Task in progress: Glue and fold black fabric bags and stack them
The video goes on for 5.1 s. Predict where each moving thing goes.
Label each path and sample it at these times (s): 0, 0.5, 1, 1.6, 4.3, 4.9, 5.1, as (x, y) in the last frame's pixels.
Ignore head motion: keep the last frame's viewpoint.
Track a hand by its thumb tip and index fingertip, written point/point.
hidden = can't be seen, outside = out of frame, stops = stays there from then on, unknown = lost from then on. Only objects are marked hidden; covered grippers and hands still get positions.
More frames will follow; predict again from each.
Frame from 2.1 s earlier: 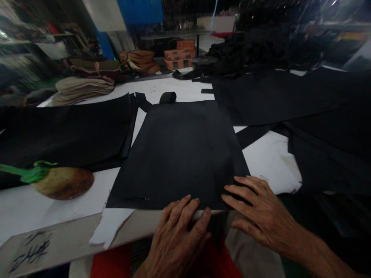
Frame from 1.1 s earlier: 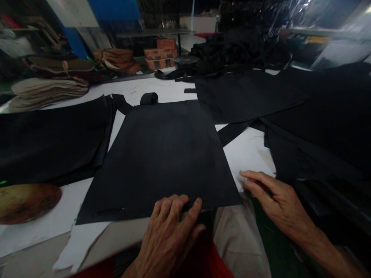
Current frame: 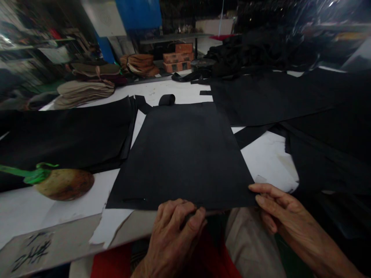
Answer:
black fabric bag panel with straps: (182, 153) (181, 154) (181, 153) (182, 151) (166, 153) (174, 153) (166, 155)
left hand: (198, 218)/(205, 211) (198, 220)/(204, 211) (206, 218)/(209, 206) (207, 215)/(208, 200) (212, 211)/(210, 200) (195, 256)/(197, 239) (125, 233)/(125, 220)
right hand: (255, 193)/(245, 189) (260, 203)/(252, 190) (239, 208)/(232, 191) (235, 208)/(229, 189) (143, 142)/(142, 144) (162, 174)/(152, 177) (155, 174)/(146, 176)

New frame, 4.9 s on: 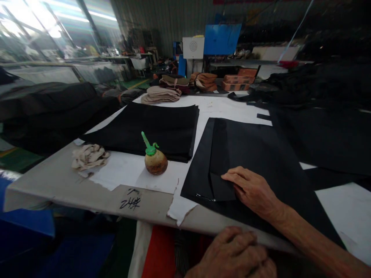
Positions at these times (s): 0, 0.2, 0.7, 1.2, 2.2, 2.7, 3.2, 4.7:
left hand: (268, 276)/(266, 259) (212, 217)/(214, 206) (211, 190)/(216, 182) (180, 189)/(187, 182) (196, 184)/(200, 179) (202, 188)/(200, 178) (200, 189)/(198, 179) (202, 216)/(207, 199)
right hand: (233, 180)/(222, 179) (230, 178)/(221, 176) (226, 180)/(218, 178) (226, 196)/(218, 193) (225, 202)/(210, 198) (229, 205)/(210, 199) (230, 208)/(210, 200) (232, 212)/(212, 204)

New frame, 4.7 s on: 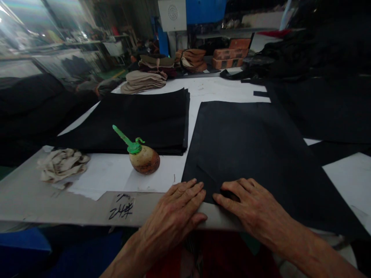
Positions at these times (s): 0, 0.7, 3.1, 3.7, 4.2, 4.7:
black fabric bag panel with straps: (249, 153) (250, 154) (242, 151) stops
crumpled beige rag: (63, 165) (63, 165) (30, 185) (210, 199) (205, 205) (204, 214)
left hand: (205, 213)/(208, 193) (193, 207)/(198, 192) (194, 212)/(199, 194) (202, 227)/(194, 203) (191, 213)/(196, 198) (191, 213)/(196, 197)
right hand: (236, 202)/(214, 197) (237, 203)/(213, 197) (33, 192)/(39, 182) (221, 205)/(214, 193) (226, 209)/(210, 202) (222, 216)/(215, 213)

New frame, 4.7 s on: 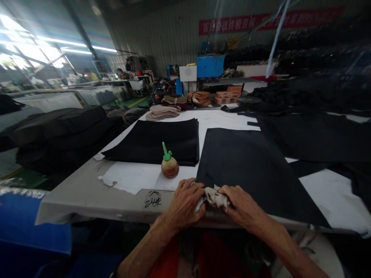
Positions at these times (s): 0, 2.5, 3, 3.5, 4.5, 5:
black fabric bag panel with straps: (243, 166) (243, 166) (243, 166) (243, 170) (236, 171) (239, 164)
crumpled beige rag: (213, 198) hidden hidden (114, 191) stops

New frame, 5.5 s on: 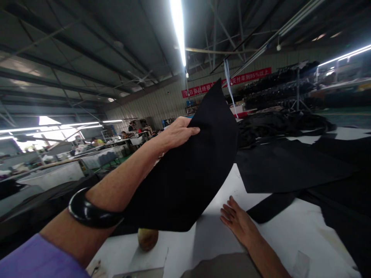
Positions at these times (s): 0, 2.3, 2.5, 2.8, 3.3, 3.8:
black fabric bag panel with straps: (188, 170) (162, 165) (150, 169) (139, 179) (106, 165) (145, 198)
left hand: (197, 133)/(200, 135) (123, 156)/(123, 154) (109, 172)/(108, 170) (91, 195)/(89, 193) (80, 171)/(82, 169) (134, 214)/(145, 205)
right hand: (231, 196)/(227, 201) (185, 136)/(186, 135) (166, 137)/(167, 137) (145, 143)/(146, 145) (158, 154)/(160, 151) (184, 178)/(181, 185)

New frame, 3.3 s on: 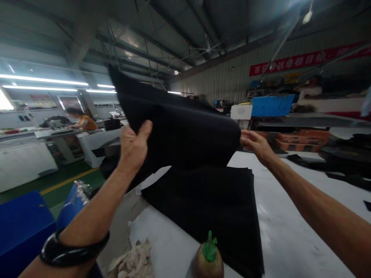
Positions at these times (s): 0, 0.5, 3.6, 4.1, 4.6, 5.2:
black fabric bag panel with straps: (180, 131) (212, 195) (204, 189) stops
left hand: (154, 129)/(155, 127) (195, 208)/(210, 205) unknown
right hand: (241, 138)/(242, 134) (268, 190)/(260, 198) outside (311, 266)/(307, 252) outside outside

